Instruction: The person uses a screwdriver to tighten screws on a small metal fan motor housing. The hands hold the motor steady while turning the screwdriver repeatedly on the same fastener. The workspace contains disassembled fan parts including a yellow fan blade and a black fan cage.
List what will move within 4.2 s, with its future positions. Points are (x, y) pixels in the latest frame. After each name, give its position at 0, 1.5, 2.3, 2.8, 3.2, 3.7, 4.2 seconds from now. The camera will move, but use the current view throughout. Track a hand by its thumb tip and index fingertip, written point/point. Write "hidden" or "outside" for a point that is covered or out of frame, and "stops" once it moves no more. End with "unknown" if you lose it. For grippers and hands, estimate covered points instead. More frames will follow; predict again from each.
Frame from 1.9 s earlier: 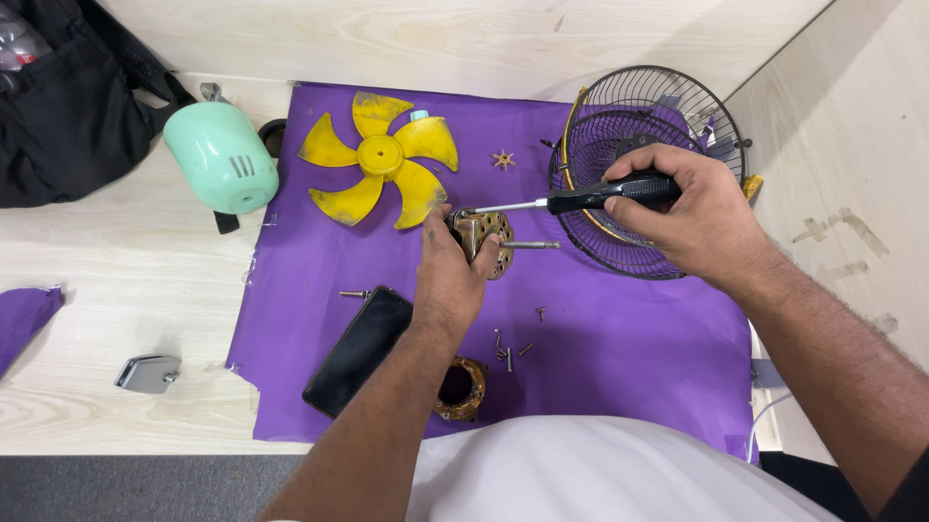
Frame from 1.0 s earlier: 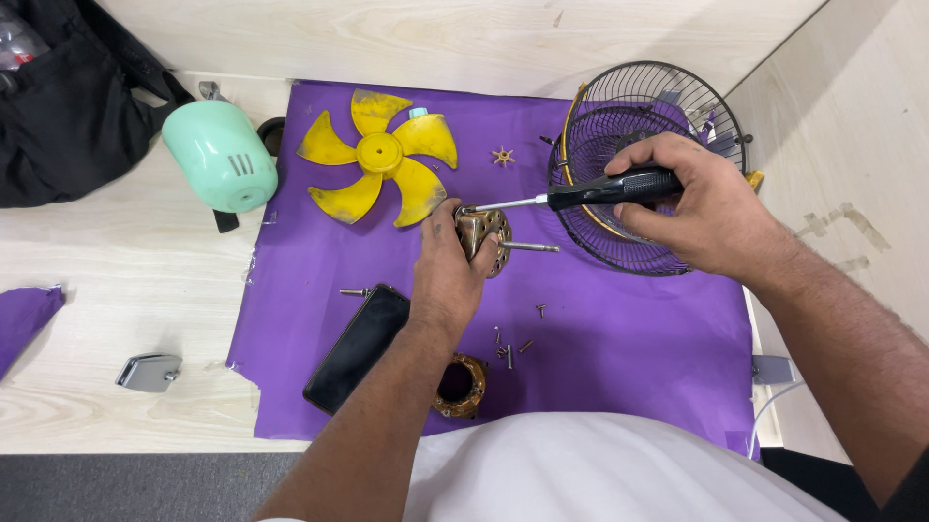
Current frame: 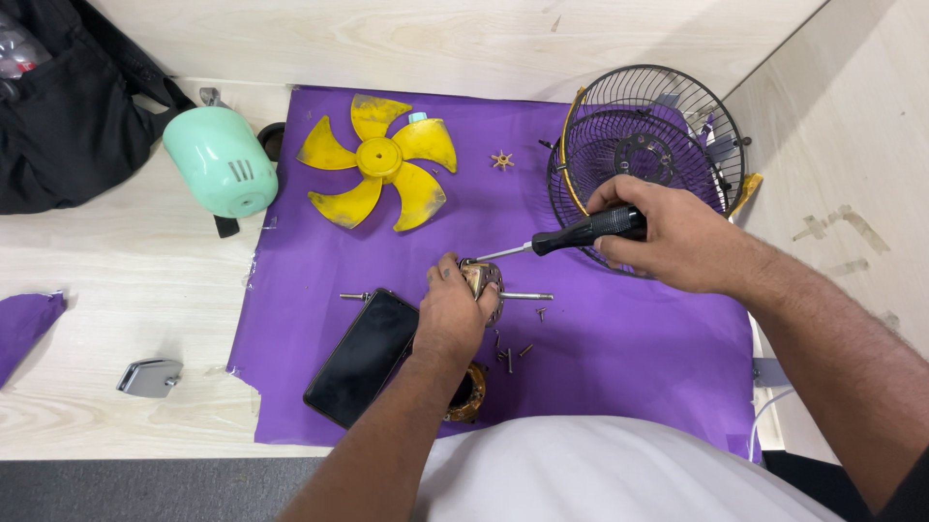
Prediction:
right hand: (595, 247)/(594, 218) (594, 225)/(614, 227) (606, 237)/(610, 210) (591, 206)/(592, 208) (601, 224)/(605, 200) (595, 238)/(612, 228) (594, 236)/(598, 209)

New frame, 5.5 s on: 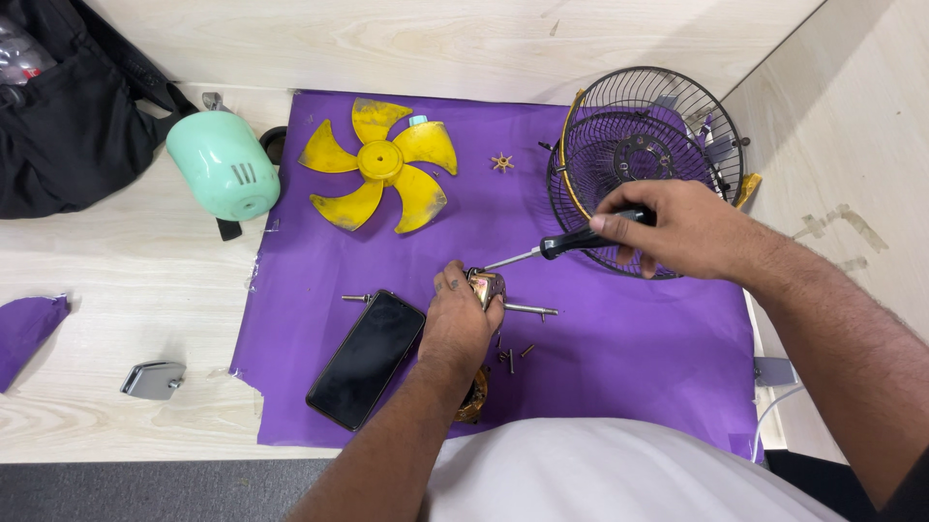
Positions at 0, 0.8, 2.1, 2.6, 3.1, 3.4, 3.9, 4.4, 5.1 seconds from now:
left hand: (496, 297)/(455, 269) (496, 299)/(455, 270) (495, 307)/(468, 265) (503, 303)/(464, 267) (501, 305)/(463, 271) (501, 304)/(461, 271) (499, 305)/(460, 271) (498, 305)/(459, 273) (504, 285)/(465, 250)
right hand: (591, 230)/(607, 218) (594, 220)/(618, 228) (598, 253)/(603, 223) (594, 234)/(623, 249) (596, 257)/(606, 232) (592, 247)/(605, 226) (599, 254)/(607, 231) (597, 253)/(601, 232) (608, 244)/(622, 225)

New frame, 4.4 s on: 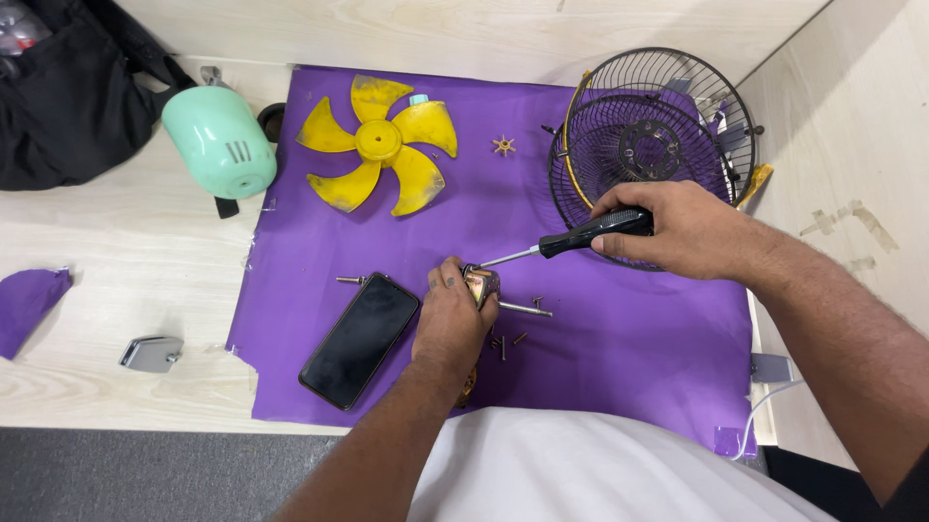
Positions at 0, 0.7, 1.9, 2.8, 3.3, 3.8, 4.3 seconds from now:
black-handled screwdriver: (566, 241) (576, 229) (595, 242) (591, 223) (585, 219) (592, 196) (581, 215)
metal fan motor with shaft: (479, 291) (483, 271) (499, 251) (495, 250) (491, 249) (500, 234) (490, 247)
left hand: (493, 295)/(455, 261) (498, 276)/(460, 238) (518, 255)/(471, 219) (514, 250)/(466, 221) (510, 249)/(460, 221) (517, 234)/(468, 205) (510, 247)/(462, 219)
right hand: (592, 246)/(598, 224) (604, 237)/(620, 217) (637, 262)/(650, 230) (637, 245)/(657, 202) (634, 222)/(648, 195) (639, 206)/(654, 171) (614, 225)/(617, 187)

